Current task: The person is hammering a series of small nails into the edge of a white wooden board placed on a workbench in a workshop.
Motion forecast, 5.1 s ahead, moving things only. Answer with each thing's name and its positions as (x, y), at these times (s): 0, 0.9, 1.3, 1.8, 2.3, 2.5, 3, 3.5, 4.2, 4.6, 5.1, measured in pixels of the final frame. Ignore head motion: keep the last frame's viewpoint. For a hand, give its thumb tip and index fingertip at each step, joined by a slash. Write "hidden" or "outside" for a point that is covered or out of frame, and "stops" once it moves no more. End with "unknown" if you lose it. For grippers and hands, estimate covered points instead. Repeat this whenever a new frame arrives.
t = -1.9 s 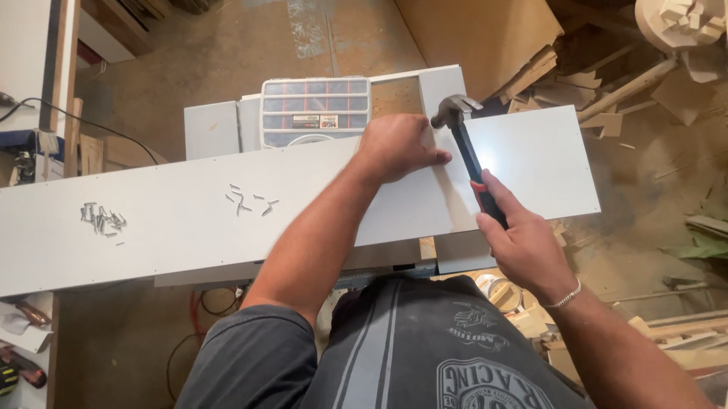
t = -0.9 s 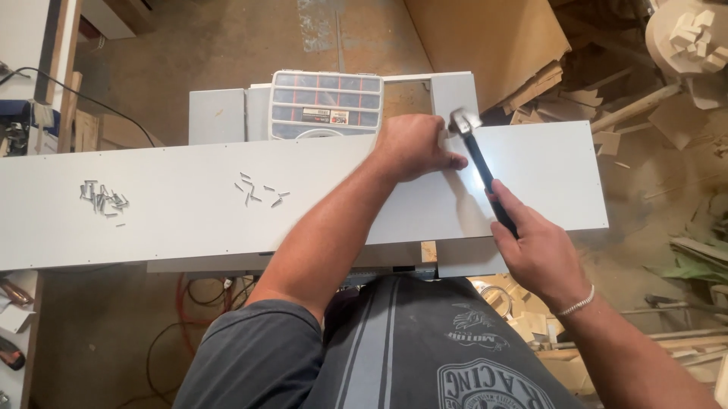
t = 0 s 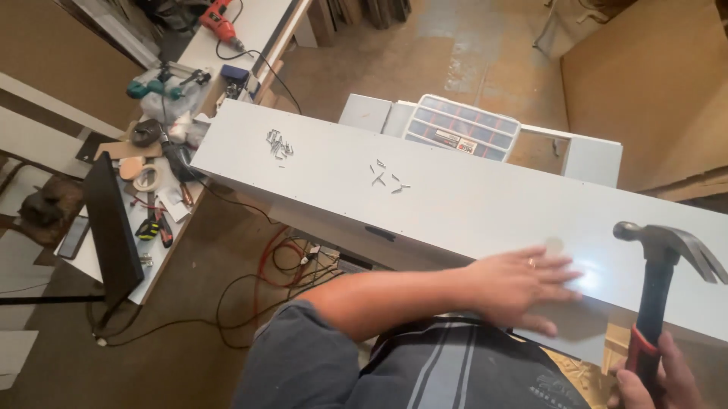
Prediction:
claw hammer with black and red handle: (651, 316) (622, 334) (654, 352) (658, 353) (635, 331) (637, 333) (688, 376) (670, 382) (617, 353) (624, 360) (611, 361)
left hand: (558, 327)/(579, 295) (393, 174)/(395, 187) (381, 177)/(386, 185) (493, 290)/(500, 294) (481, 357)/(495, 369) (477, 354)/(479, 356) (558, 286)/(558, 290) (557, 285)/(555, 289) (563, 288)/(557, 290) stops
right hand: (621, 374)/(661, 325) (610, 392)/(640, 344) outside/(665, 364) (629, 406)/(665, 365) (614, 382)/(646, 337) (616, 381)/(642, 336) outside/(696, 381) outside/(683, 391) outside/(639, 373) outside/(641, 382) outside/(633, 381)

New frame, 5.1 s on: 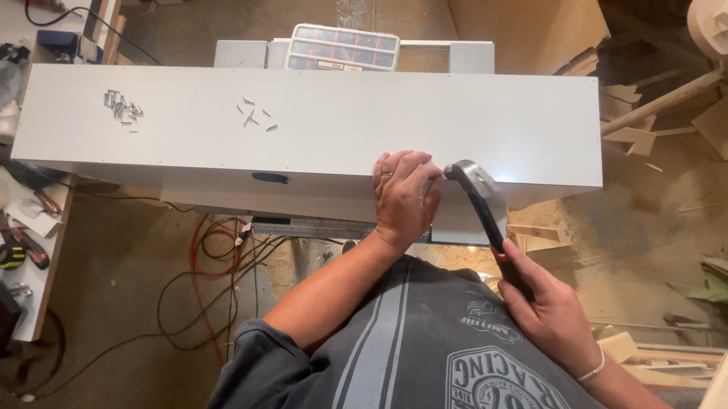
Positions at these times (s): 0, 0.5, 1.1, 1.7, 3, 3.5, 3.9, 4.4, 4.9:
claw hammer with black and red handle: (490, 227) (485, 225) (497, 224) (478, 221) (505, 212) (483, 203) (469, 203) (487, 154) (538, 124)
left hand: (440, 177)/(437, 175) (438, 181)/(426, 157) (448, 183)/(426, 155) (443, 185)/(425, 160) (270, 124)/(269, 133) (264, 124)/(261, 133) (263, 137)/(258, 135) (284, 131)/(298, 134) (463, 65)/(464, 70)
right hand: (504, 286)/(508, 238) (501, 284)/(505, 238) (506, 278)/(514, 238) (496, 273)/(495, 234) (495, 264)/(513, 218) (464, 250)/(491, 211) (447, 246)/(474, 211) (472, 198)/(493, 159) (534, 162)/(542, 129)

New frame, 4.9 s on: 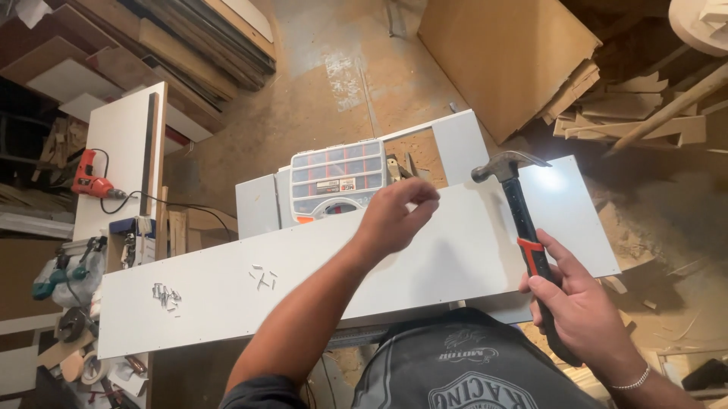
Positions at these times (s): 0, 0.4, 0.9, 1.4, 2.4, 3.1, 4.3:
claw hammer with black and red handle: (527, 233) (572, 247) (555, 253) (573, 265) (645, 284) (608, 255) (548, 272)
left hand: (431, 203)/(434, 204) (452, 154)/(451, 152) (459, 167)/(462, 164) (455, 169)/(460, 165) (478, 180)/(491, 183) (487, 187)/(497, 182) (470, 185)/(474, 182)
right hand: (535, 278)/(534, 234) (572, 296)/(577, 248) (558, 307)/(570, 258) (571, 304)/(562, 300) (616, 331)/(652, 286) (591, 309)/(619, 258) (542, 320)/(559, 270)

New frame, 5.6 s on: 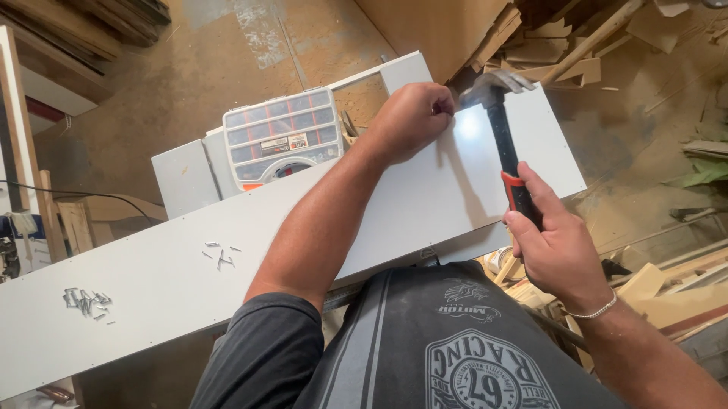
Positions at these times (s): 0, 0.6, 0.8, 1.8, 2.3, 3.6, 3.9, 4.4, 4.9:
claw hammer with black and red handle: (510, 165) (508, 167) (525, 155) (515, 165) (483, 170) (548, 157) (550, 158) (520, 161) (497, 229)
left hand: (435, 118)/(444, 126) (439, 117)/(446, 124) (451, 143)/(447, 117) (450, 143)/(442, 121) (448, 145)/(443, 123) (455, 108)/(430, 134) (444, 116)/(432, 133) (213, 250)/(221, 245) (215, 246)/(227, 260)
right hand: (513, 216)/(516, 166) (517, 215)/(518, 166) (525, 209)/(533, 156) (514, 221)/(520, 168) (499, 226)/(501, 179) (539, 222)/(557, 167) (544, 213)/(543, 171) (531, 220)/(520, 182) (506, 286)/(506, 227)

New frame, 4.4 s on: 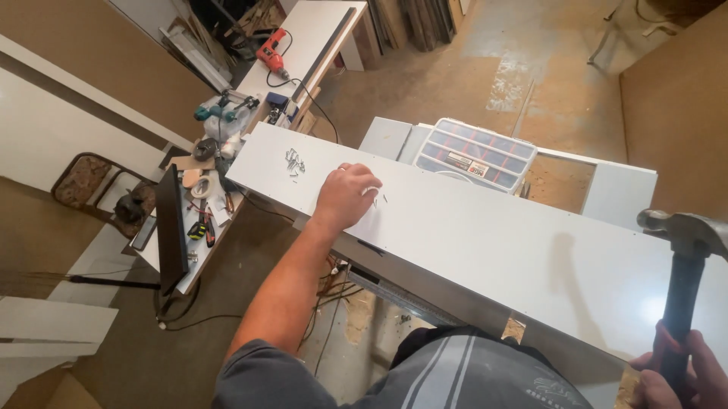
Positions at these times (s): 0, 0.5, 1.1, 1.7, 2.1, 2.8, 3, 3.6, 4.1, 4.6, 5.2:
claw hammer with black and red handle: (678, 312) (599, 346) (583, 369) (715, 389) outside outside outside outside (724, 324) (724, 324) (706, 306)
small silver nail: hidden hidden hidden hidden hidden (720, 246) (719, 250) (707, 248) (704, 249) (701, 248) hidden
left hand: (374, 188)/(380, 190) (376, 188)/(374, 202) (409, 307)/(418, 318) (479, 397)/(466, 387) outside/(524, 397) (704, 239)/(704, 248) (707, 245)/(703, 255) (681, 236)/(680, 250) (685, 241)/(694, 248) (685, 242)/(697, 248) (667, 264)/(679, 254)
right hand: (645, 371)/(662, 331) (566, 400)/(610, 351) (547, 406)/(595, 378) outside/(726, 397) outside outside outside (698, 386)/outside (693, 380)/outside (697, 378)/outside (673, 357)/(710, 324)

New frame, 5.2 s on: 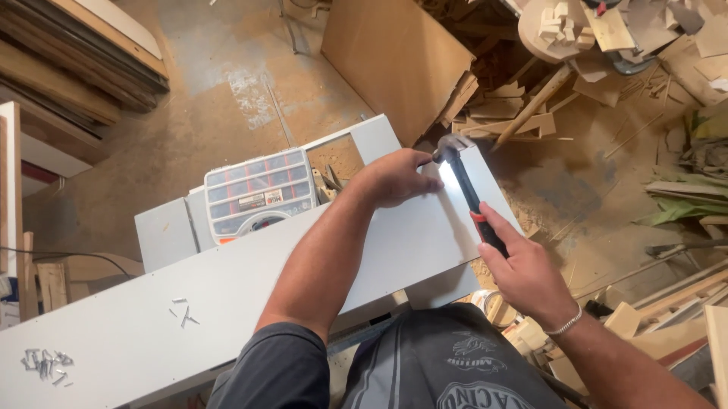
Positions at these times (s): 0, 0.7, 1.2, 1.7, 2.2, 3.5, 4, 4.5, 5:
claw hammer with black and red handle: (471, 199) (479, 203) (478, 196) (518, 212) hidden (430, 302) (425, 284) (422, 284) (366, 302)
left hand: (436, 187)/(436, 172) (437, 187)/(430, 176) (436, 187)/(428, 187) (455, 160)/(436, 160) (343, 248)/(297, 218) outside outside (296, 232)/(305, 230) (294, 224)/(306, 227)
right hand: (483, 248)/(481, 207) (489, 255)/(486, 211) (488, 247)/(482, 206) (518, 257)/(525, 210) unknown

